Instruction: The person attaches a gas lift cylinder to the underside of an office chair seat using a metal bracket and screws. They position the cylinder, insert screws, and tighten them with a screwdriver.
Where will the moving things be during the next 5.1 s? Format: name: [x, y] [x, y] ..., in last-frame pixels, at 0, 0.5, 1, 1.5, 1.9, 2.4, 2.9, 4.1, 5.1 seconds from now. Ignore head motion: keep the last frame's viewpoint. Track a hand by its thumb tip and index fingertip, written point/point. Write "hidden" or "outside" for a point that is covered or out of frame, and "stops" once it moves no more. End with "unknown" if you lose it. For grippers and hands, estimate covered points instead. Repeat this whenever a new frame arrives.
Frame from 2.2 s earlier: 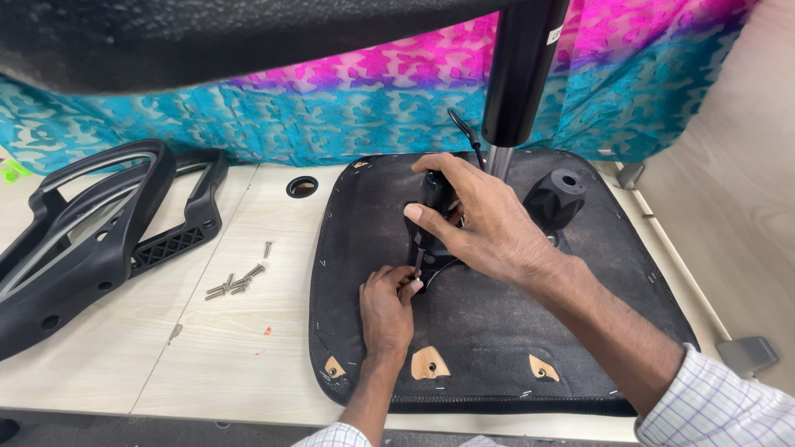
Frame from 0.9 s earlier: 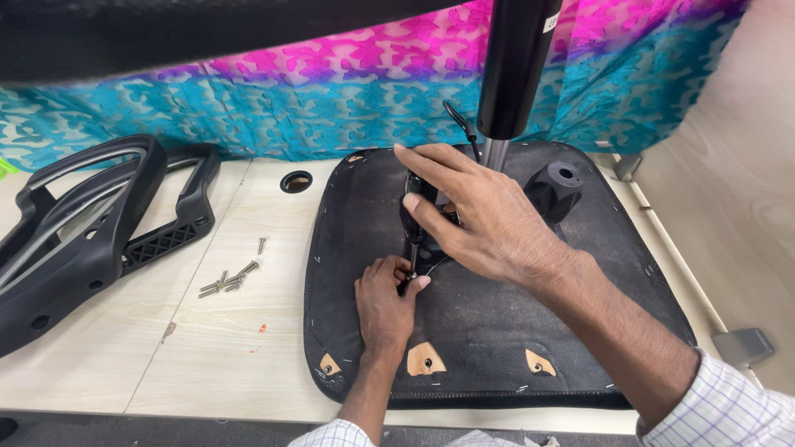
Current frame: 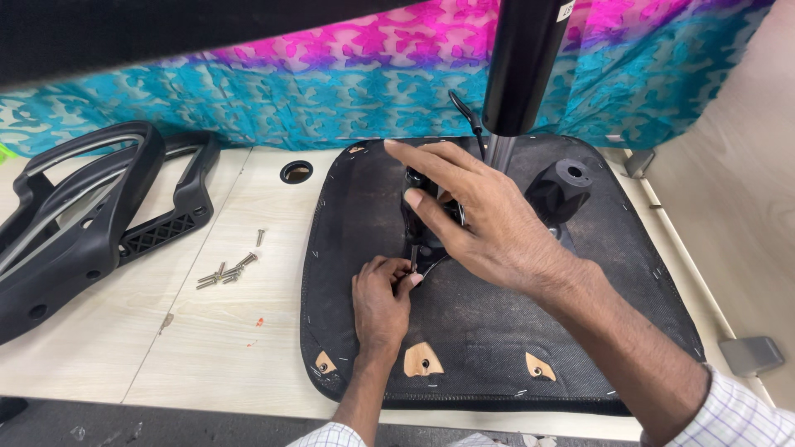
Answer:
right hand: [413, 201]/[397, 156] [412, 194]/[398, 149] [413, 191]/[404, 144] [402, 195]/[401, 150] [402, 196]/[403, 159] [406, 190]/[409, 160] [402, 194]/[403, 166] [405, 192]/[410, 163] [417, 185]/[408, 159]

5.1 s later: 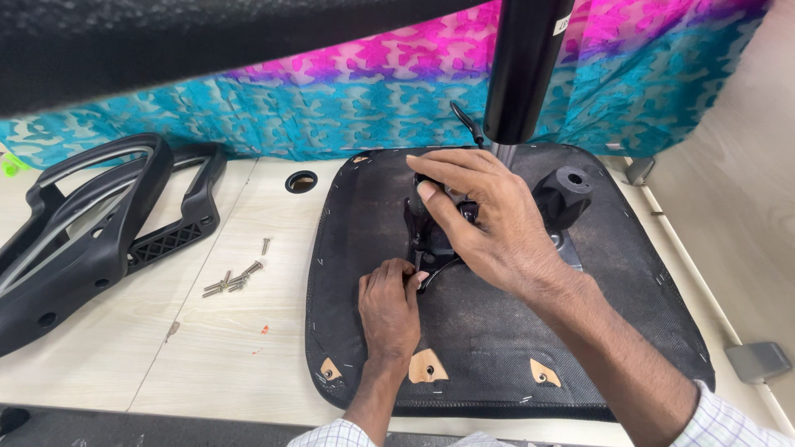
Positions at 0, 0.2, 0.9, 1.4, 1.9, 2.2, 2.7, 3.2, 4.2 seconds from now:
black-handled screwdriver: [424, 222] [424, 224] [420, 230] [425, 229] [426, 238] [426, 245] [427, 235] [426, 232] [423, 228]
right hand: [422, 193]/[413, 168] [411, 209]/[418, 180] [403, 220]/[408, 189] [409, 216]/[416, 190] [421, 229]/[421, 197] [432, 223]/[420, 195] [405, 226]/[421, 196] [429, 219]/[421, 190] [421, 211]/[417, 183]

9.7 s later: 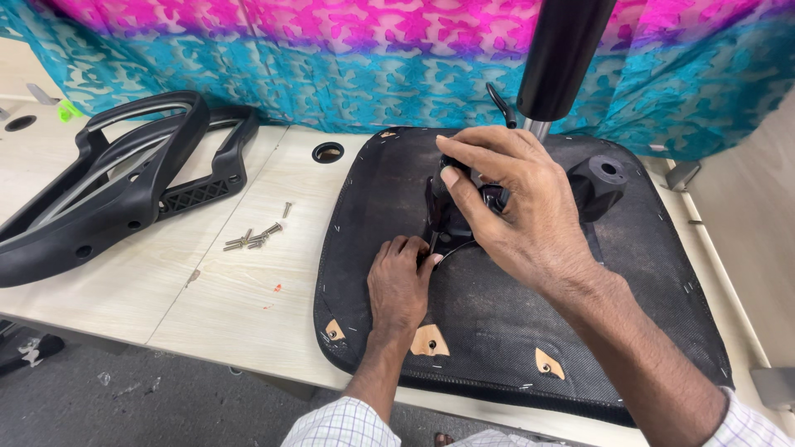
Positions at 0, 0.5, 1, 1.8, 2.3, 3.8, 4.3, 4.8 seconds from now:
right hand: [445, 179]/[441, 148] [448, 179]/[442, 157] [437, 189]/[447, 156] [445, 184]/[445, 147] [442, 184]/[449, 150] [436, 184]/[448, 144] [430, 179]/[451, 154] [425, 182]/[441, 133]

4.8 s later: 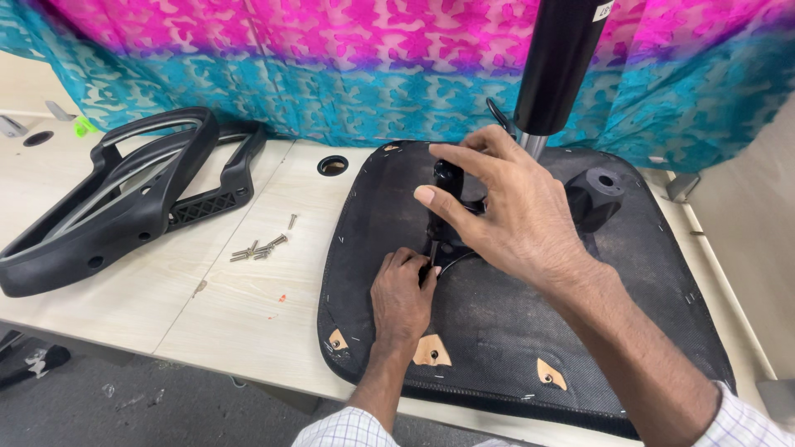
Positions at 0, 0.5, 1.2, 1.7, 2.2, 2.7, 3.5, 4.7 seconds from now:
right hand: [427, 197]/[442, 149] [429, 191]/[439, 145] [430, 193]/[445, 158] [425, 204]/[445, 162] [424, 199]/[451, 161] [422, 191]/[437, 164] [442, 193]/[428, 146] [423, 214]/[451, 169]

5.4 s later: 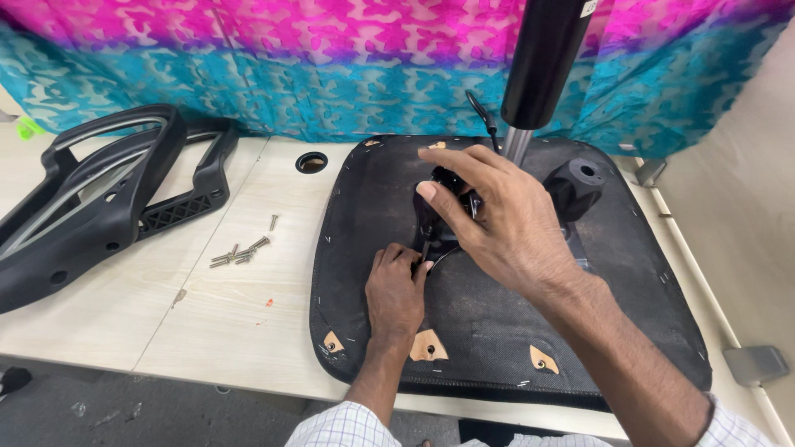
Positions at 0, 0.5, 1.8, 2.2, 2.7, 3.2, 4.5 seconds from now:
right hand: [426, 193]/[433, 161] [430, 170]/[440, 143] [437, 174]/[438, 136] [431, 180]/[444, 149] [434, 178]/[446, 148] [431, 183]/[453, 155] [445, 171]/[442, 129]

